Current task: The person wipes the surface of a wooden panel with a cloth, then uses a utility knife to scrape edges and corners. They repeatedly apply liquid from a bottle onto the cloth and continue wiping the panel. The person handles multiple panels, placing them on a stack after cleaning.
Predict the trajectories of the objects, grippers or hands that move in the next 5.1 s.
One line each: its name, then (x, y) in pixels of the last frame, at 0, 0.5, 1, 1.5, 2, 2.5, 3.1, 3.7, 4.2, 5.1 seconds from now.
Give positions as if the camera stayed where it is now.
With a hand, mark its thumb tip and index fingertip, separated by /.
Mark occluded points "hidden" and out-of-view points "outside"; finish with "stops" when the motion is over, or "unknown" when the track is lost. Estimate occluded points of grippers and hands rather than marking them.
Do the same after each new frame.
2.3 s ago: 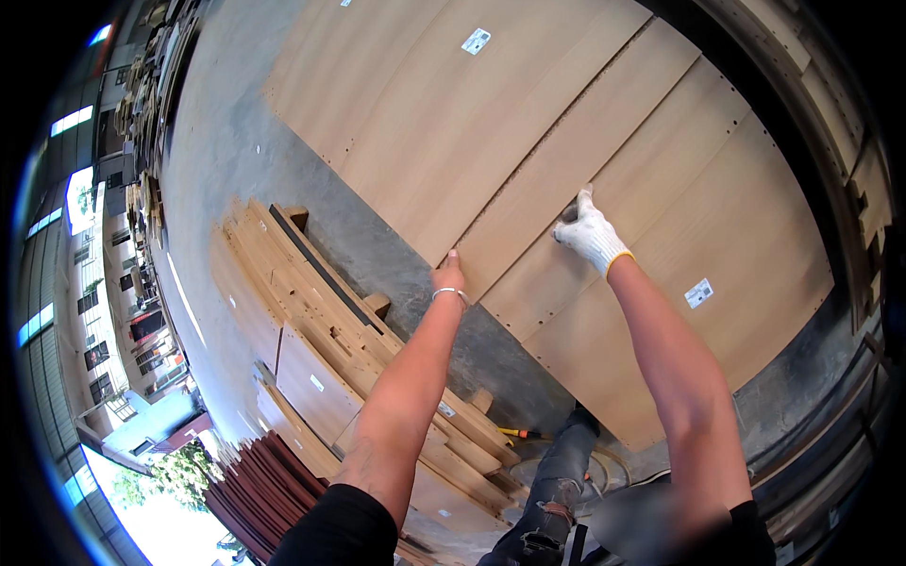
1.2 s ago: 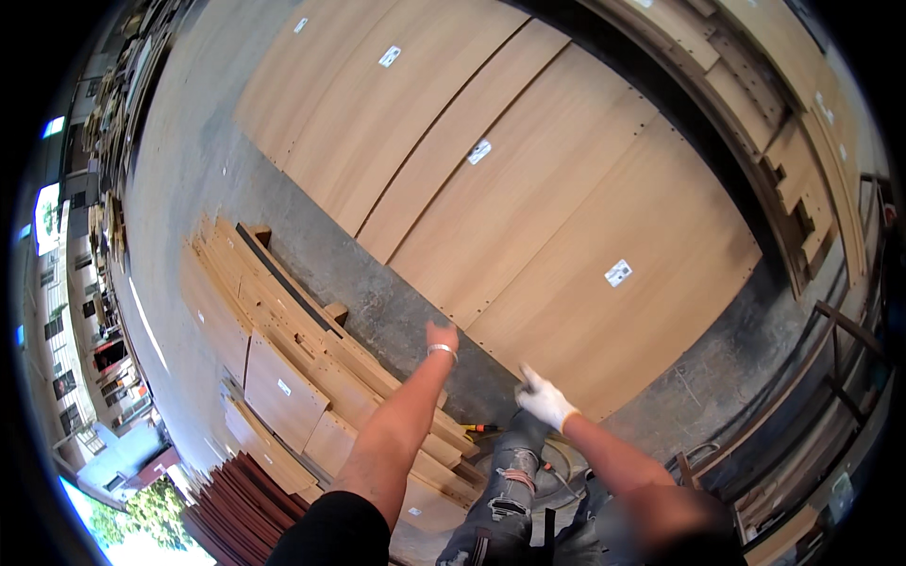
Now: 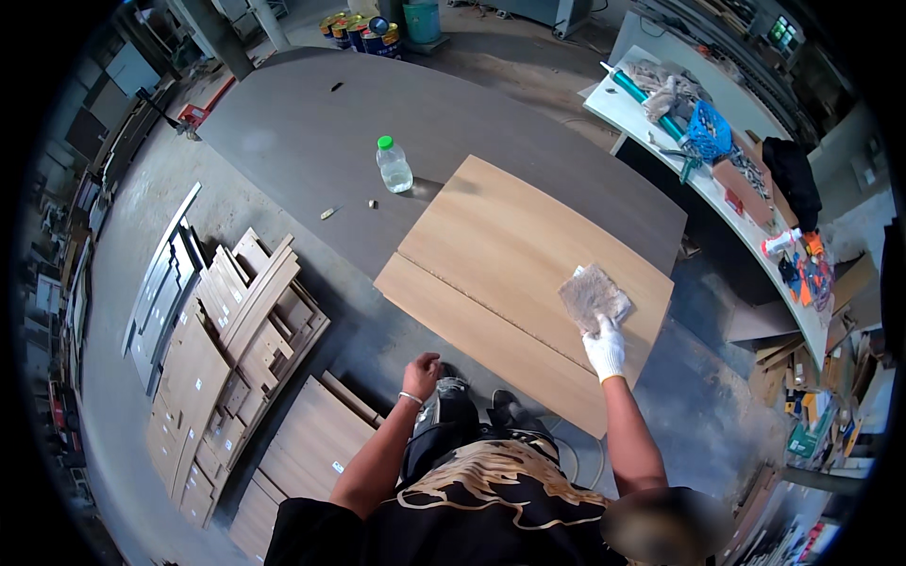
grooved wooden panel with drilled holes: (527, 287) (527, 287) (527, 287) (543, 303) (501, 354) (619, 255) (534, 289) (523, 304) (515, 281) (530, 299)
stained folded cloth: (595, 297) (577, 317) (597, 392) (536, 496) (495, 519) (514, 507) (472, 475) (513, 484) (543, 494) (603, 418)
left hand: (432, 361)/(435, 356) (401, 278)/(404, 271) (443, 287)/(452, 258) (508, 368)/(541, 355) (441, 416)/(472, 411) (644, 176)/(637, 154) (612, 186)/(594, 179) (576, 212)/(562, 208) (433, 216)/(404, 188) (439, 251)/(422, 215)
right hand: (586, 329)/(597, 312) (571, 328)/(580, 325) (611, 431)/(613, 397) (545, 517)/(558, 498) (506, 531)/(515, 517) (520, 522)/(529, 507) (475, 495)/(487, 488) (514, 501)/(525, 492) (546, 513)/(558, 498) (609, 412)/(616, 409)

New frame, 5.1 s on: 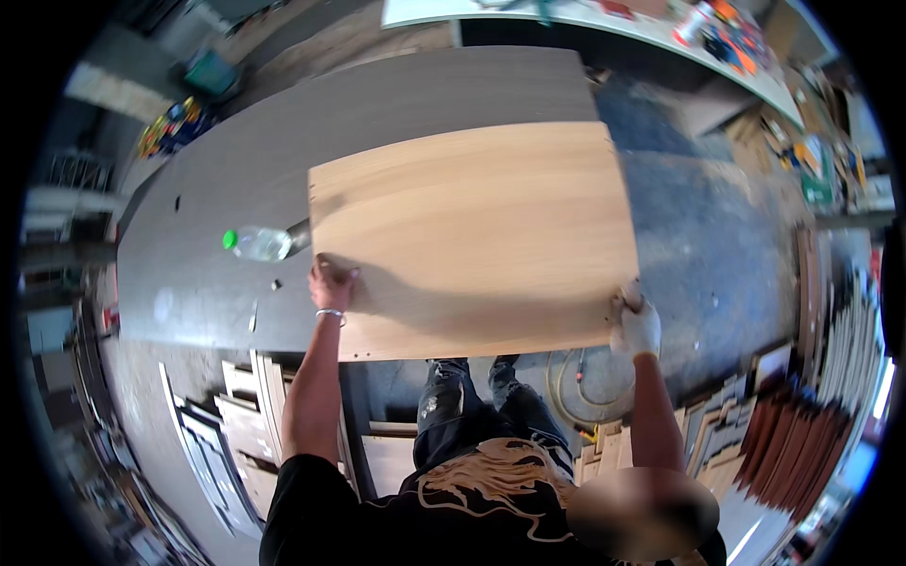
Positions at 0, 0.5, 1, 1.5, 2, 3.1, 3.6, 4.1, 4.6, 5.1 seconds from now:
stained folded cloth: (623, 314) (623, 306) (445, 293) stops
small utility knife blade: (253, 317) (253, 317) (271, 317) (602, 298) (654, 239) (640, 334) (642, 331) (642, 302) (640, 308) (639, 311)
left hand: (357, 273)/(317, 254) (292, 304)/(276, 296) (282, 325)/(282, 333) (591, 327)/(588, 327) (537, 293)/(528, 264) (530, 287)/(525, 259) stops
right hand: (625, 305)/(630, 295) (624, 293)/(630, 281) (459, 352)/(451, 313) (595, 313)/(590, 318) (646, 239)/(641, 241) (637, 336)/(638, 335) (638, 327)/(638, 325) (636, 302)/(639, 300) (640, 310)/(640, 309) (639, 314)/(641, 313)

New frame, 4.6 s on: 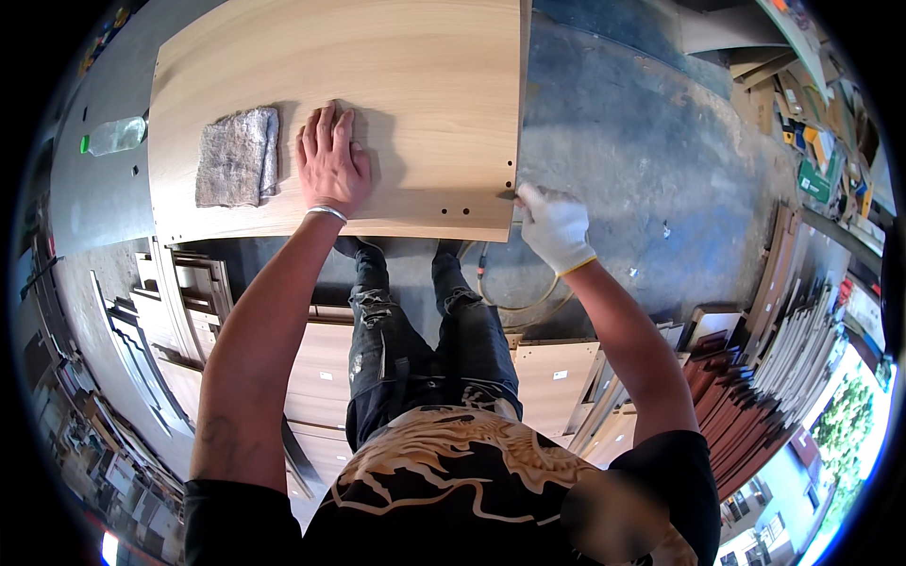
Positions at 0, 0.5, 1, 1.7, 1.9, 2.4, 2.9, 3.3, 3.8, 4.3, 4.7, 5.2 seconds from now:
small utility knife blade: (510, 195) (508, 200) (520, 218) (508, 170) (512, 142) (540, 251) (537, 252) (536, 203) (557, 237) (464, 210) (224, 234) (167, 261)
left hand: (354, 146)/(349, 109) (352, 144)/(349, 107) (351, 146)/(346, 109) (350, 146)/(346, 110) (352, 144)/(348, 109) (360, 146)/(351, 108) (480, 298)/(491, 265) (320, 259)/(331, 220) (218, 276)/(234, 252) (200, 271)/(192, 231) (196, 294)/(192, 266) (157, 258)/(167, 253)
right hand: (525, 202)/(525, 200) (521, 207)/(526, 206) (521, 219)/(525, 213) (519, 172)/(518, 169) (523, 147)/(524, 144) (546, 254)/(547, 254) (540, 254)/(538, 244) (524, 205)/(526, 197) (558, 240)/(558, 239) (462, 218)/(468, 216) (222, 242)/(229, 242) (169, 262)/(168, 269)

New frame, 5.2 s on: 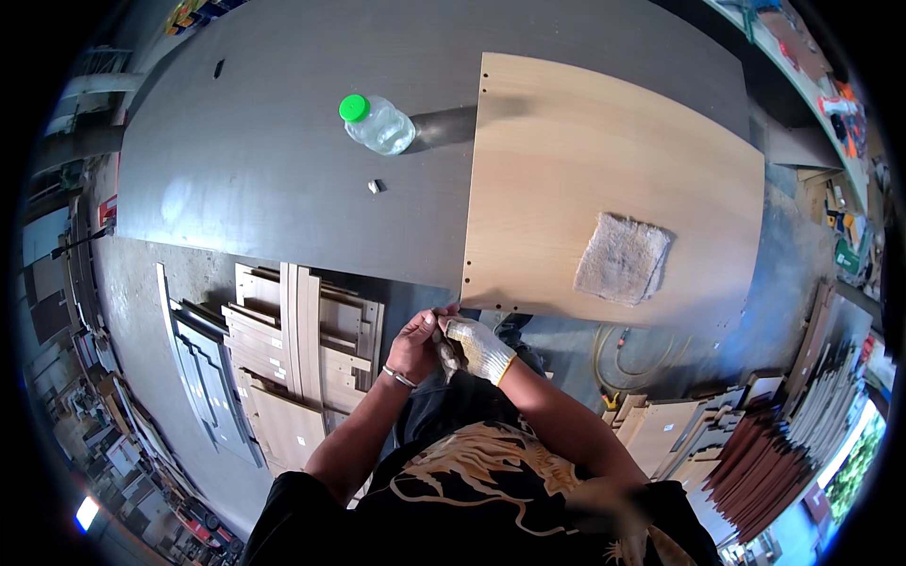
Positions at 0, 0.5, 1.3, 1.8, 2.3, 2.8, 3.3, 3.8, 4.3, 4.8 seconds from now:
small utility knife blade: (443, 320) (479, 71) (480, 63) (473, 71) (489, 59) (537, 65) (516, 82) (494, 75) (487, 76) (475, 78)
left hand: (427, 313)/(444, 310) (473, 66)/(471, 67) (472, 55)/(468, 61) (468, 67)/(464, 71) (484, 52)/(477, 54) (537, 56)/(527, 57) (513, 75)/(504, 69) (489, 68)/(481, 64) (480, 70)/(475, 63) (472, 72)/(466, 64)
right hand: (444, 321)/(439, 328) (592, 192)/(603, 163) (603, 202)/(630, 167) (602, 203)/(629, 168) (602, 204)/(631, 168) (597, 209)/(625, 176) (611, 199)/(636, 171) (617, 203)/(638, 171) stops

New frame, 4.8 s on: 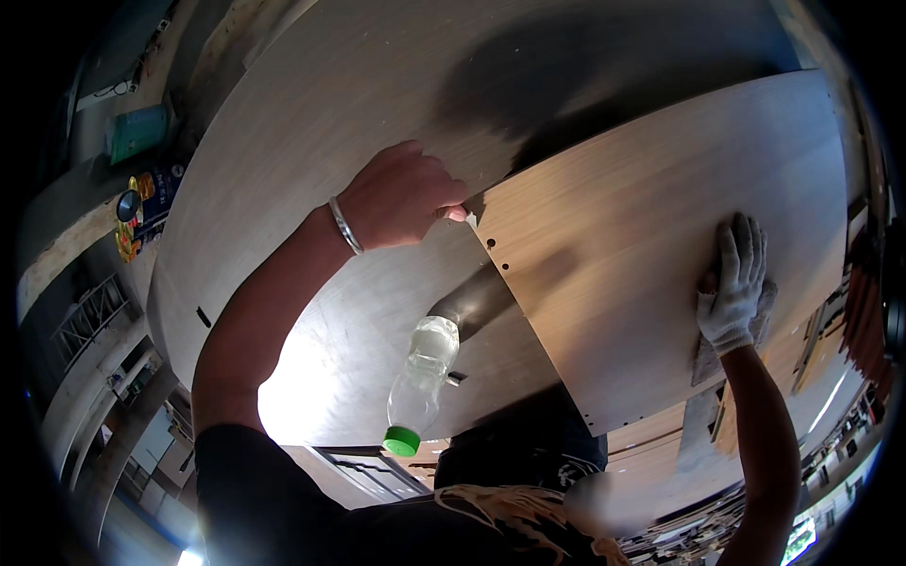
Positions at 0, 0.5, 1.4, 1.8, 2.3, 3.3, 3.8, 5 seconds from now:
small utility knife blade: (469, 218) (460, 208) (461, 229) (468, 225) (495, 249) (512, 267) (553, 334) (592, 440)
left hand: (458, 209)/(442, 208) (446, 196)/(443, 203) (443, 230)/(439, 232) (457, 228)/(451, 224) (481, 231)/(478, 229) (484, 245)/(480, 241) (526, 305)/(523, 305) (587, 423)/(583, 427)
right hand: (712, 273)/(730, 220) (712, 272)/(730, 219) (712, 271)/(729, 219) (712, 270)/(728, 219) (700, 255)/(719, 205) (691, 244)/(714, 199) (695, 236)/(717, 197) (695, 225)/(714, 192)

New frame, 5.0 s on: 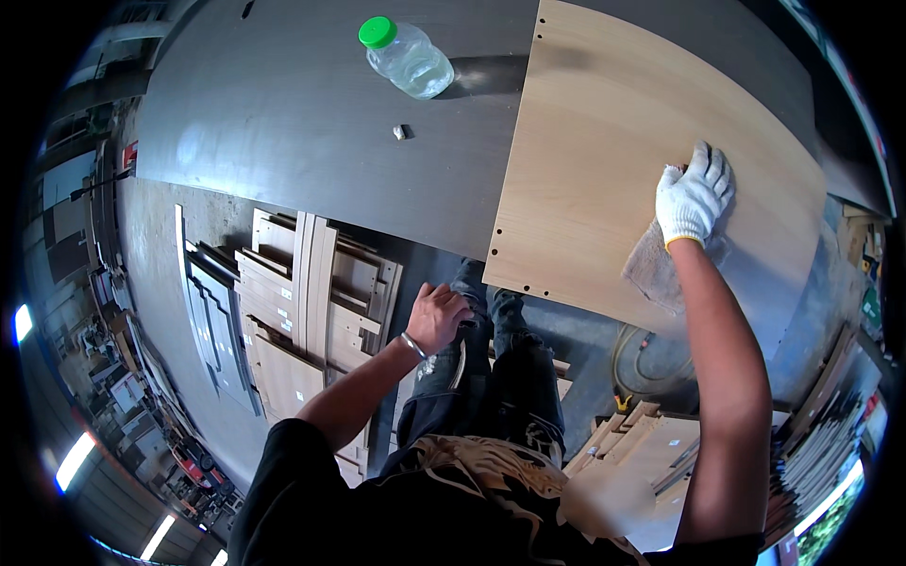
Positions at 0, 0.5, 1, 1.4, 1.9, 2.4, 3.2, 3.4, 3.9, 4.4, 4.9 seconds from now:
stained folded cloth: (672, 265) (672, 265) (672, 265) (672, 265) (672, 265) (672, 265) (690, 259) (679, 231) (748, 297) (730, 248) (656, 160)
small utility knife blade: (470, 311) (478, 304) (476, 291) (482, 276) (475, 312) (421, 240) (358, 154) stops
clear plastic bottle with green cap: (408, 59) (408, 59) (408, 59) (408, 59) (408, 59) (408, 59) (408, 59) (419, 49) (564, 56) (747, 159) (512, 97)
left hand: (468, 308)/(462, 307) (477, 294)/(472, 295) (470, 290)/(475, 290) (476, 286)/(482, 282) (469, 305)/(474, 304) (436, 298)/(441, 297) (418, 143)/(389, 108) (450, 77)/(414, 50) (536, 83)/(526, 38) (670, 125)/(689, 122) (492, 110)/(486, 73)
right hand: (675, 167)/(702, 142) (676, 163)/(703, 140) (678, 162)/(704, 141) (681, 162)/(706, 140) (680, 161)/(705, 139) (677, 163)/(705, 142) (649, 280)/(678, 246) (673, 243)/(672, 225) (742, 341)/(738, 260) (749, 249)/(715, 202) (705, 170)/(652, 125)

